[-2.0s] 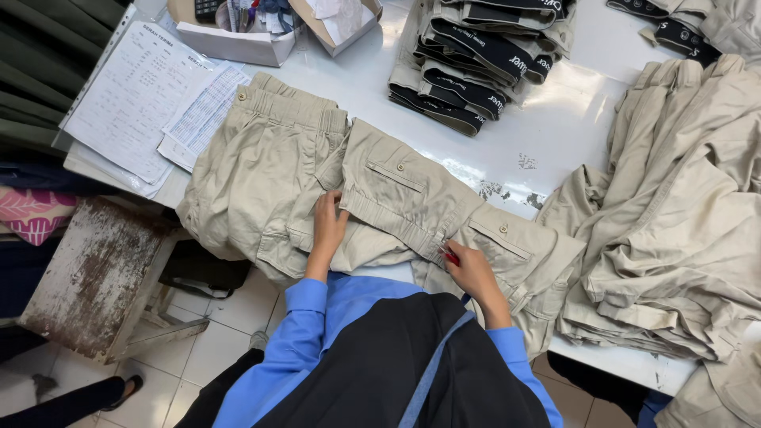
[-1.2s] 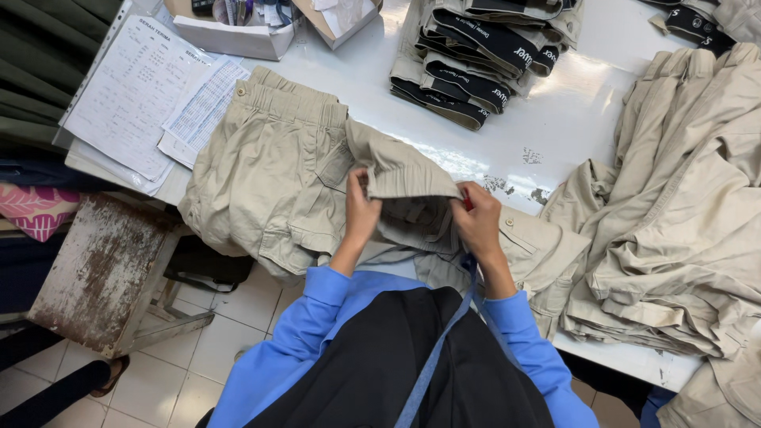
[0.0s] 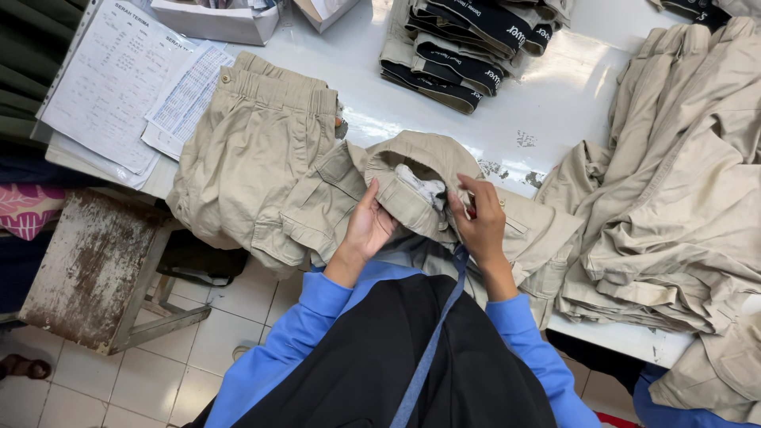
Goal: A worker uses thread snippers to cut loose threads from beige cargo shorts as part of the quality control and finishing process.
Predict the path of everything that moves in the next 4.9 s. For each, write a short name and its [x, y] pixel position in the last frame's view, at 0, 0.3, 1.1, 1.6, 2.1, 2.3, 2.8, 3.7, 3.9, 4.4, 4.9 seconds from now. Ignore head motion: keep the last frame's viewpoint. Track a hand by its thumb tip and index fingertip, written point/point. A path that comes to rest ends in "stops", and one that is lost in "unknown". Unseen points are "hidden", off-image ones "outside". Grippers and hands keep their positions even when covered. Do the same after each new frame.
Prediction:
beige cargo shorts: [422, 200] [426, 203] [432, 207] [436, 201] [434, 199] [432, 202] [431, 205] [446, 225] [440, 220] [445, 225] [436, 211]
red thread snippers: [468, 207] [449, 236] [470, 240] [448, 223] [450, 222] [471, 215] [455, 201] [538, 181] [527, 203] [529, 285] [555, 227]
left hand: [372, 178]/[398, 177] [377, 183]/[401, 179] [423, 195]/[423, 183] [428, 197]/[427, 190] [428, 199]/[426, 189] [427, 202]/[425, 190] [387, 168]/[374, 165] [405, 181]/[413, 189] [390, 162]/[399, 166] [386, 150]/[393, 150] [357, 151]/[364, 154]
right hand: [451, 193]/[458, 177] [422, 224]/[429, 217] [456, 232]/[465, 226] [439, 224]/[450, 218] [442, 219]/[449, 215] [454, 206]/[471, 196] [453, 193]/[445, 173] [509, 191]/[511, 190] [499, 212]/[507, 189] [510, 282]/[521, 270] [534, 221]/[531, 218]

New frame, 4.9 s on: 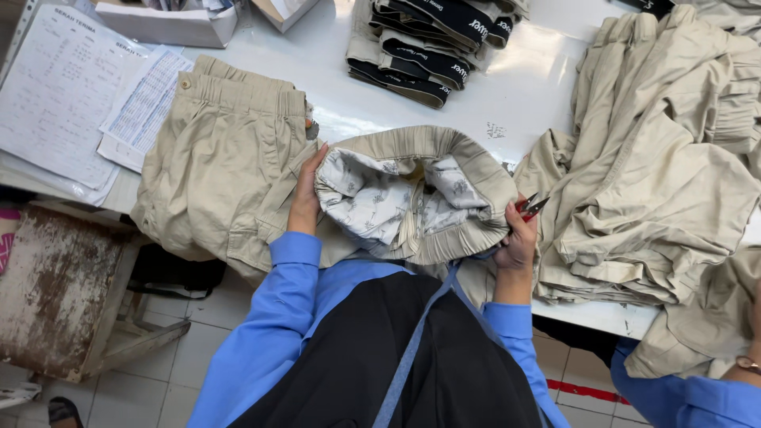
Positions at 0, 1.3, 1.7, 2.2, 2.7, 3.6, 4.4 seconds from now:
red thread snippers: [530, 208] [536, 203] [516, 234] [481, 240] [482, 236] [483, 235] [510, 181]
left hand: [330, 145]/[337, 147] [465, 233]/[465, 203] [473, 200]/[478, 193] [475, 197]/[479, 192] [474, 195]/[476, 190] [470, 191]/[472, 187] [313, 169]/[312, 170]
right hand: [509, 203]/[506, 200] [517, 192]/[513, 193] [511, 227]/[516, 215] [470, 233]/[480, 221] [471, 229]/[479, 220] [476, 225]/[481, 218] [504, 173]/[494, 193]

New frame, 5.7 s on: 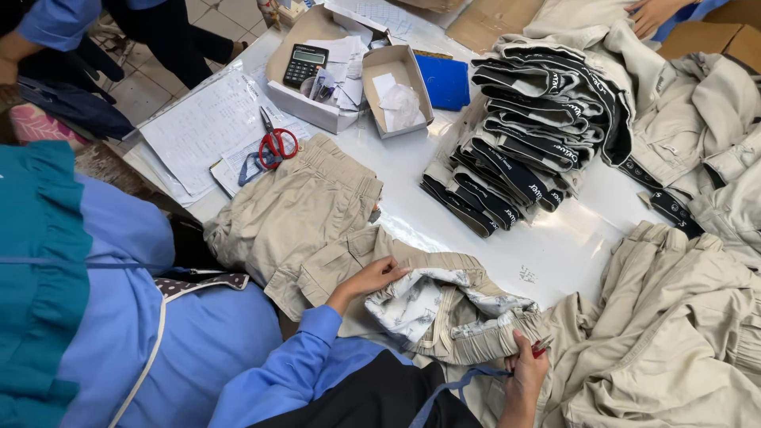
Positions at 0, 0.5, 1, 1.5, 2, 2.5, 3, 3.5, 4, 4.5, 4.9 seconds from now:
beige cargo shorts: [442, 307] [473, 314] [505, 343] [463, 305] [455, 311] [458, 303] [460, 304] [457, 307] [485, 299] [464, 306] [445, 302]
red thread snippers: [540, 347] [612, 406] [590, 403] [569, 400] [548, 389] [555, 389] [555, 365] [546, 364] [518, 354] [484, 341] [452, 328]
left hand: [407, 270]/[392, 274] [375, 236]/[372, 234] [347, 203]/[354, 195] [365, 250]/[374, 229] [380, 276]/[372, 252] [372, 269]/[375, 229] [395, 253]/[397, 244] [388, 254]/[391, 243] [406, 206]/[416, 210] [405, 233]/[407, 238] [402, 220]/[402, 224]
right hand: [517, 331]/[524, 350] [604, 396]/[605, 410] outside [565, 391]/[565, 405] [539, 389]/[542, 397] [544, 384]/[572, 379] [540, 365]/[547, 355] [535, 366]/[540, 356] [601, 342]/[592, 346] [591, 338]/[582, 355] [439, 314]/[433, 312]

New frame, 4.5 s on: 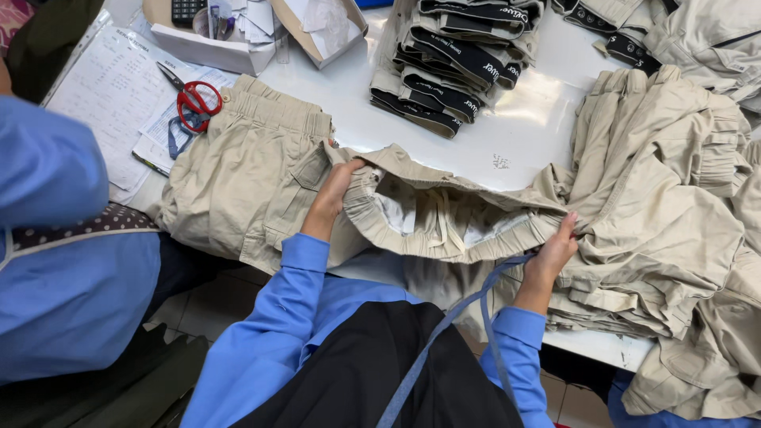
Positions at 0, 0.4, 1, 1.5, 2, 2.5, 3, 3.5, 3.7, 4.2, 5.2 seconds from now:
beige cargo shorts: [446, 216] [426, 218] [420, 207] [428, 207] [436, 217] [430, 223] [442, 228] [441, 227] [443, 231] [437, 223] [432, 233]
red thread snippers: [473, 243] [440, 241] [471, 211] [475, 170] [476, 201] [478, 234] [510, 245] [503, 242] [520, 259] [538, 249] [524, 283]
left hand: [368, 161]/[372, 166] [360, 147]/[362, 153] [383, 145]/[386, 153] [415, 186]/[419, 191] [415, 246]/[390, 236] [422, 223]/[420, 201] [458, 190]/[465, 184] [420, 177]/[426, 186] [426, 180]/[432, 189] [404, 163]/[406, 156] [392, 237]/[403, 200]
right hand: [572, 208]/[566, 227] [423, 231]/[418, 231] [461, 205]/[483, 187] [463, 167]/[478, 145] [484, 224]/[498, 218] [467, 225]/[462, 225] [490, 233]/[492, 243] [480, 242]/[494, 232] [502, 256]/[513, 253] [515, 239]/[508, 247] [517, 266]/[513, 271]

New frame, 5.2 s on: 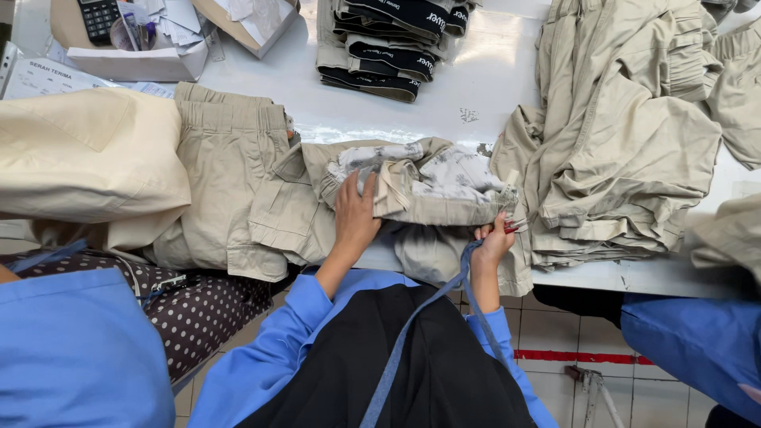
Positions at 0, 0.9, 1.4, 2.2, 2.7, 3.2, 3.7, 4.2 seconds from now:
beige cargo shorts: [410, 200] [402, 201] [405, 198] [394, 203] [396, 202] [402, 203] [431, 150] [415, 163]
red thread snippers: [512, 227] [504, 242] [431, 246] [464, 239] [498, 209] [524, 196] [632, 94] [387, 174]
left hand: [370, 214]/[372, 174] [413, 228]/[415, 237] [415, 220]/[420, 222] [413, 236]/[416, 241] [317, 163]/[318, 167] [321, 187]/[315, 175] [298, 62]/[259, 22] [331, 167]/[323, 152]
right hand: [503, 212]/[500, 218] [497, 230]/[503, 233] [420, 248]/[436, 239] [450, 231]/[463, 226] [497, 204]/[487, 212] [503, 201]/[518, 203] [619, 78]/[667, 54] [374, 171]/[367, 166]

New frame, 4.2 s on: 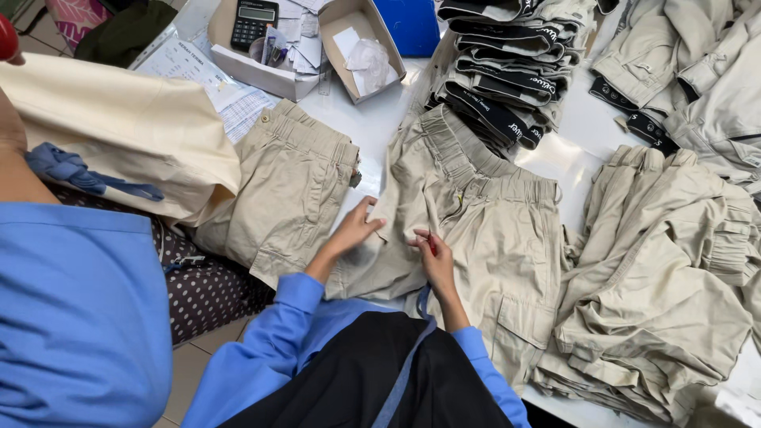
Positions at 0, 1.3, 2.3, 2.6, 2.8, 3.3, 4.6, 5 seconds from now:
beige cargo shorts: [458, 244] [470, 251] [478, 252] [470, 245] stops
red thread snippers: [429, 243] [451, 264] [499, 264] [491, 270] [488, 267] [426, 274] [430, 248] [444, 225]
left hand: [383, 218]/[381, 203] [436, 245]/[431, 245] [427, 275]/[422, 247] [409, 257]/[410, 238] [407, 251]/[407, 233] [409, 245]/[410, 234] [399, 238]/[388, 218] [395, 254]/[398, 240]
right hand: [418, 236]/[414, 229] [426, 249]/[431, 247] [478, 261]/[489, 263] [473, 260]/[482, 269] [478, 258]/[481, 256] [410, 270]/[420, 247] [424, 248]/[426, 241] [443, 227]/[445, 221]

